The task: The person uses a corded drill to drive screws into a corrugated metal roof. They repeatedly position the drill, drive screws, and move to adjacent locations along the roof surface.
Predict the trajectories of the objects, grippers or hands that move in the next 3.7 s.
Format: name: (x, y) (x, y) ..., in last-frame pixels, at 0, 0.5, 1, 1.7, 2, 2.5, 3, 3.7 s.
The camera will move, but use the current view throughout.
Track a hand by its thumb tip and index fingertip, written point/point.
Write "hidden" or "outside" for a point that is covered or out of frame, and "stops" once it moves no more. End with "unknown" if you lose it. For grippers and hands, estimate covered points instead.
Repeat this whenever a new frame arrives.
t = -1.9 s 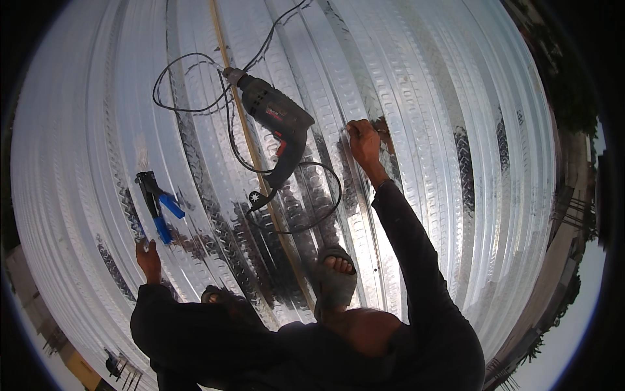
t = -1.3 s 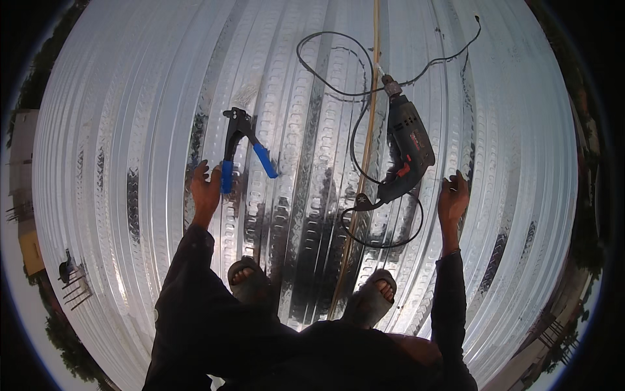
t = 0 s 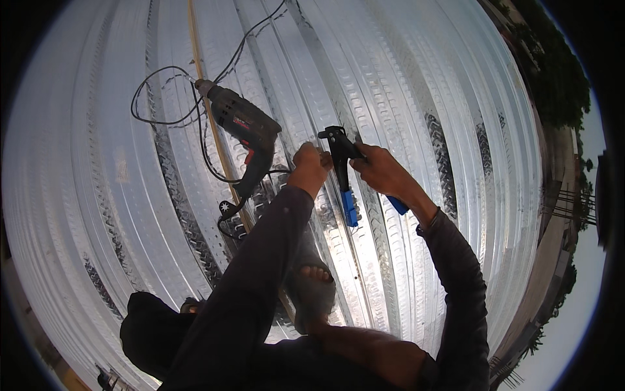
hand rivet gun with blue grips: (348, 159) (340, 154) (336, 152) (327, 160) (332, 162) (331, 164) stops
left hand: (309, 142)/(319, 146) (309, 135)/(318, 137) (313, 135)/(319, 132) (327, 173)/(342, 178) (329, 190)/(345, 196) (333, 196)/(346, 197) (328, 192)/(343, 201) (327, 193)/(342, 194)
right hand: (356, 161)/(356, 157) (348, 157)/(350, 155) (346, 161)/(348, 157) (329, 162)/(336, 156) (322, 167)/(337, 156) (315, 170)/(338, 166) (320, 172)/(341, 161) (310, 167)/(335, 169)

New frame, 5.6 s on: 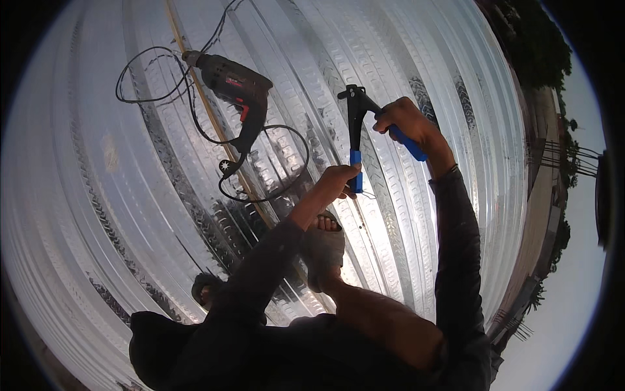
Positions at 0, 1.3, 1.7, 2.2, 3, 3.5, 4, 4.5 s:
black corded power drill: (237, 85) (240, 74) (396, 208) (417, 277) (402, 263) (391, 247) (389, 246) (396, 254)
hand rivet gun with blue grips: (365, 117) (173, 233) (182, 243) stops
left hand: (359, 162)/(358, 177) (176, 263)/(174, 267) (205, 238)/(194, 224) (406, 246)/(409, 257) (381, 226)/(396, 237) (377, 215)/(388, 221) (379, 213)/(388, 224) (387, 219)/(396, 230)
right hand: (377, 125)/(378, 126) (252, 94)/(255, 98) (417, 251)/(407, 245) (412, 313)/(418, 308) (399, 299)/(415, 290) (396, 287)/(399, 287) (392, 285)/(394, 283) (398, 287)/(397, 291)

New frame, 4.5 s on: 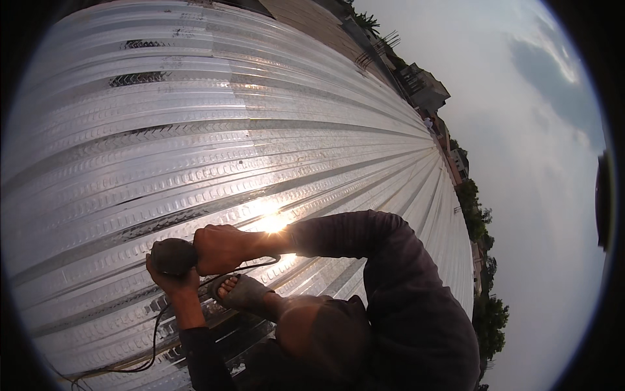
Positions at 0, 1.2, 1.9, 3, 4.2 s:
black corded power drill: (176, 256) (170, 254) (175, 261) (181, 252) (179, 238)
left hand: (148, 253)/(159, 242) (172, 255)/(167, 249) (167, 258)/(167, 260) (174, 265)/(163, 253) (144, 268)/(144, 261)

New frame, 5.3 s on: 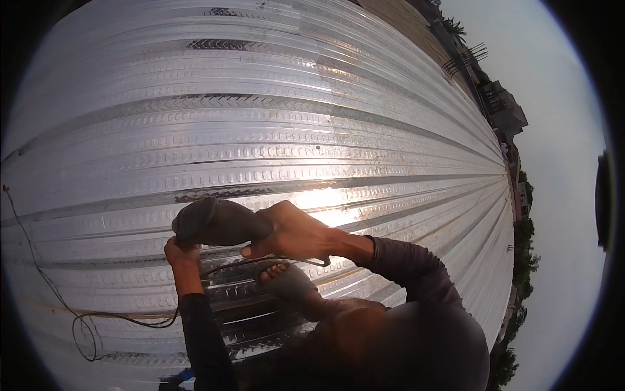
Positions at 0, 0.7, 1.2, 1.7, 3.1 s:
black corded power drill: (217, 222) (218, 208) (240, 154) (282, 135) (287, 142)
left hand: (156, 242)/(162, 234) (160, 239)/(163, 235) (153, 237)/(155, 236) (160, 245)/(153, 244) outside
right hand: (234, 257)/(240, 241) (238, 241)/(244, 232) (276, 169)/(276, 180) (309, 145)/(293, 147) (292, 162)/(300, 157)

